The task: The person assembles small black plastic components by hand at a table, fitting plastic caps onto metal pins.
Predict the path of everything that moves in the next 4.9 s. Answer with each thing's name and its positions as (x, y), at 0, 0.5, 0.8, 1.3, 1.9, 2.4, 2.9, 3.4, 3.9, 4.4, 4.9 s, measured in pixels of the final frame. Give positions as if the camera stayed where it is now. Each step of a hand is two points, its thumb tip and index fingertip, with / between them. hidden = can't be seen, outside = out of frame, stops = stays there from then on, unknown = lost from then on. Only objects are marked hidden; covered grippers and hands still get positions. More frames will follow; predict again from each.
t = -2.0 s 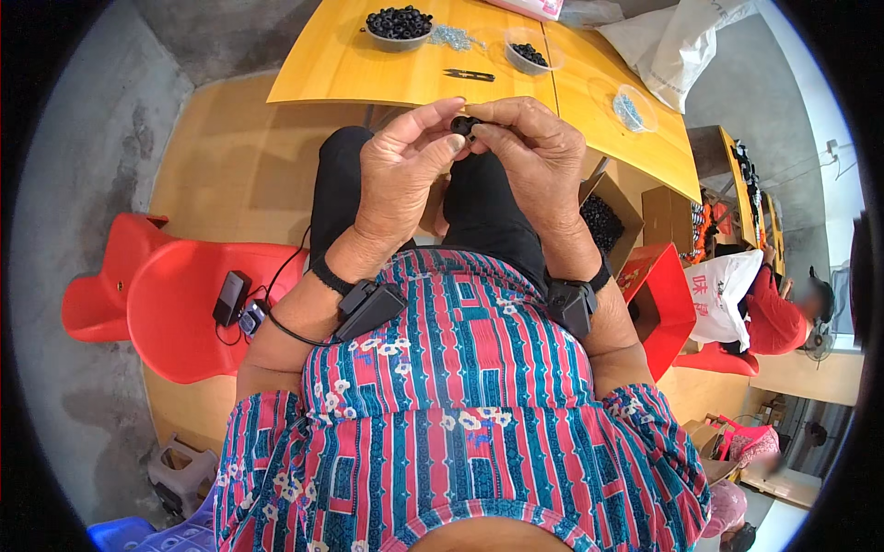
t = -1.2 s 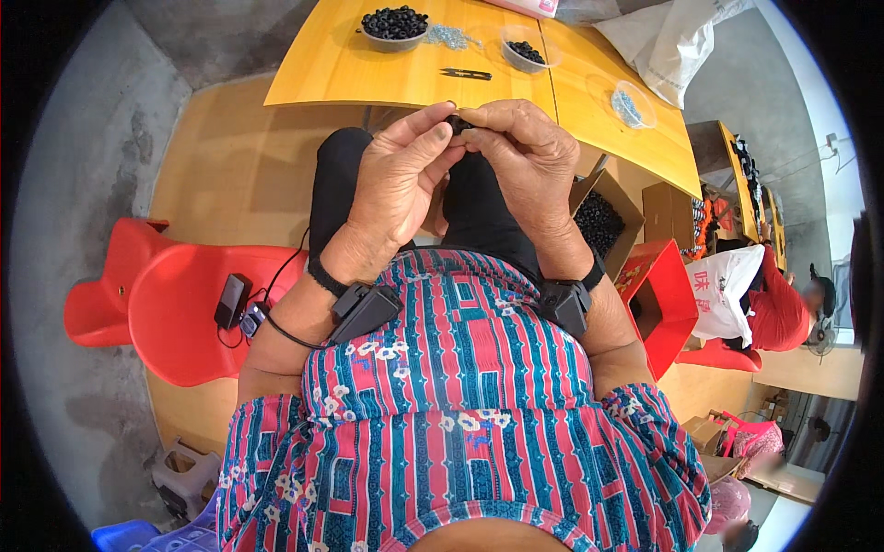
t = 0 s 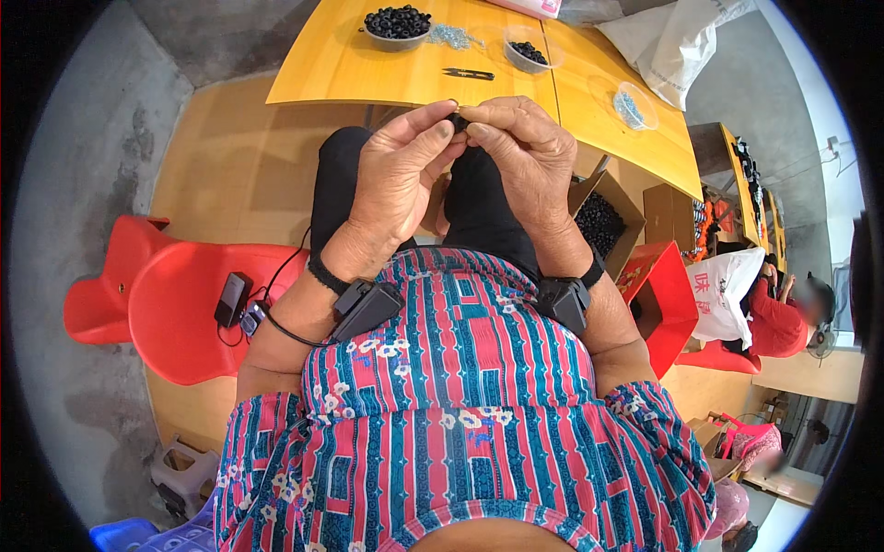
round black plastic shell: (457, 123) (461, 133) (465, 143) (467, 149) (466, 126) (460, 131) (464, 130) (464, 127) (460, 125) (470, 129) hidden
left hand: (440, 127)/(448, 106) (446, 134)/(454, 103) (453, 141)/(464, 107) (455, 148)/(471, 122) (494, 161)/(478, 107) (487, 153)/(474, 114) (489, 150)/(474, 110) (479, 137)/(481, 116) (443, 125)/(455, 104) (429, 151)/(437, 135) (419, 179)/(426, 167)
right hand: (477, 129)/(470, 112) (478, 145)/(467, 109) (477, 162)/(458, 124) (477, 167)/(457, 145) (470, 145)/(463, 117) (467, 149)/(461, 120) (472, 145)/(464, 120) (474, 140)/(461, 120) (463, 140)/(454, 114) (476, 130)/(464, 125) (543, 62)/(548, 59)

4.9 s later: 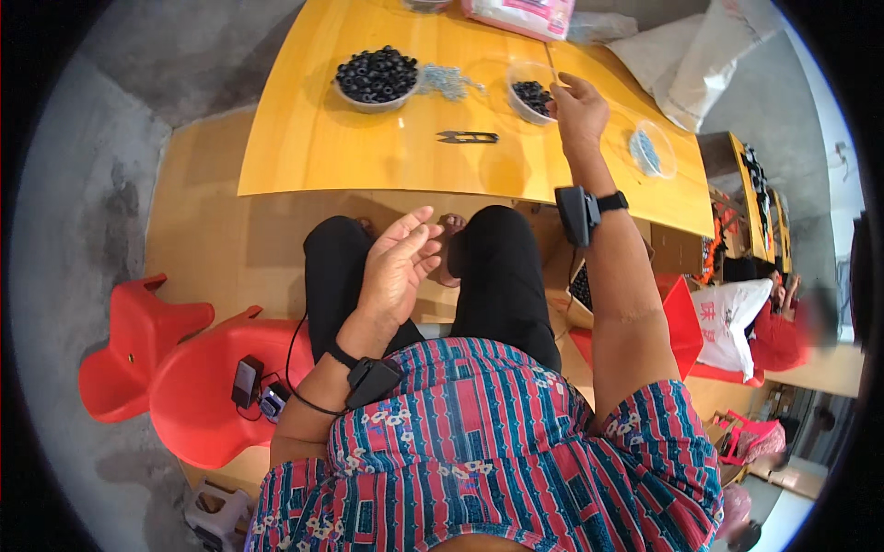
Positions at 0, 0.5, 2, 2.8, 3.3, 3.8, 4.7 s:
left hand: (420, 228)/(428, 211) (421, 159)/(429, 146) (432, 174)/(438, 166) (424, 171)/(427, 161) (423, 172)/(426, 161) unknown
right hand: (548, 86)/(553, 82) (432, 101)/(432, 91) (454, 180)/(449, 163) (488, 138)/(481, 124) (483, 136)/(473, 125) (465, 122)/(454, 115) (447, 132)/(452, 124)

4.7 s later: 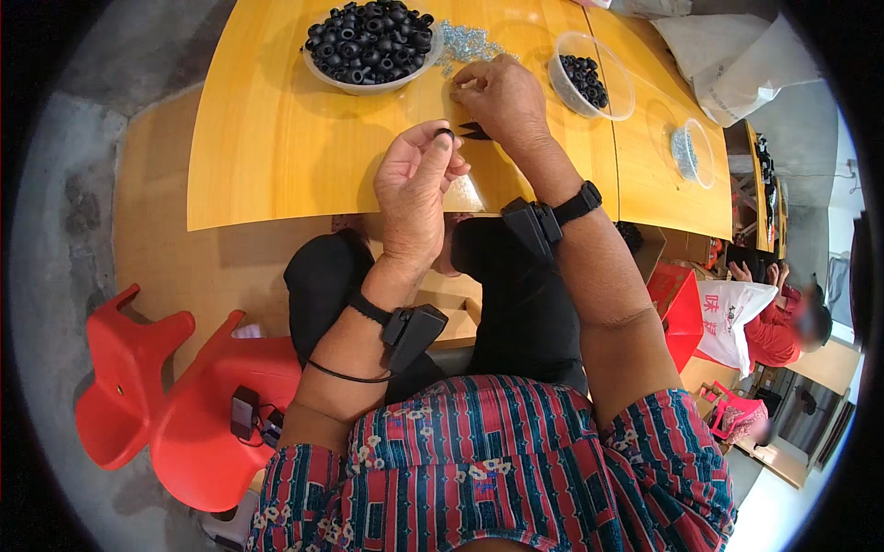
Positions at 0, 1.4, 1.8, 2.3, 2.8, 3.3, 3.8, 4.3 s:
round black plastic shell: (443, 134) (430, 130) (427, 129) (434, 127) (419, 126) (442, 134) (453, 140) (456, 137)
left hand: (443, 139)/(444, 128) (427, 136)/(428, 120) (426, 137)/(427, 118) (433, 138)/(432, 118) (401, 129)/(419, 121) (431, 143)/(441, 121) (450, 150)/(455, 124) (451, 147)/(457, 124)
right hand: (460, 92)/(465, 82) (459, 104)/(468, 96) (468, 129)/(465, 126) (474, 135)/(469, 127) (481, 131)/(475, 125) (478, 134)/(472, 125) (477, 137)/(475, 129) (470, 142)/(474, 126)

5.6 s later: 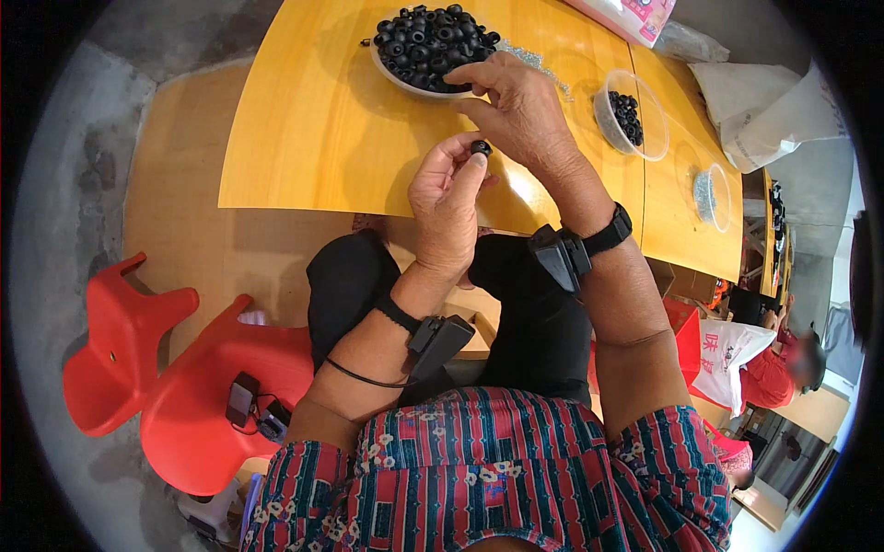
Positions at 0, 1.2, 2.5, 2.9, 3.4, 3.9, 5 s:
round black plastic shell: (479, 148) (468, 142) (460, 152) (455, 180) (527, 202) (552, 211) (554, 214)
small black plastic plunger: hidden hidden (518, 100) (538, 166) (564, 203) (587, 210) (576, 214)
left hand: (477, 156)/(480, 138) (466, 150)/(466, 132) (458, 158)/(457, 142) (450, 189)/(453, 165) (519, 217)/(527, 180) (545, 227)/(553, 194) (547, 229)/(553, 201)
right hand: (466, 98)/(460, 78) (454, 93)/(444, 79) (527, 100)/(514, 96) (560, 173)/(534, 153) (574, 214)/(564, 186) (597, 220)/(591, 193) (586, 220)/(579, 201)

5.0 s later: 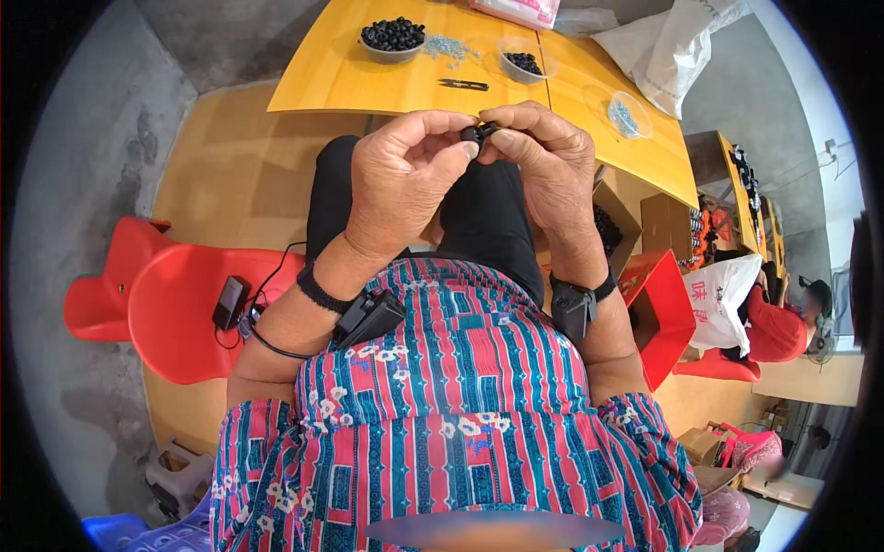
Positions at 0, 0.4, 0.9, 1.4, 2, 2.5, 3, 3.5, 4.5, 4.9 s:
left hand: (468, 148)/(468, 126) (467, 148)/(469, 127) (468, 150)/(470, 125) (467, 147)/(469, 123) (460, 143)/(463, 121) (462, 146)/(464, 124) (468, 147)/(468, 125) (473, 156)/(475, 135) (494, 162)/(480, 123) (489, 165)/(479, 127)
right hand: (499, 133)/(487, 118) (495, 135)/(486, 120) (496, 136)/(487, 121) (492, 135)/(487, 118) (486, 138)/(482, 118) (490, 135)/(486, 117) (501, 135)/(482, 118) (504, 142)/(483, 115) (483, 152)/(474, 121) (481, 160)/(477, 127)

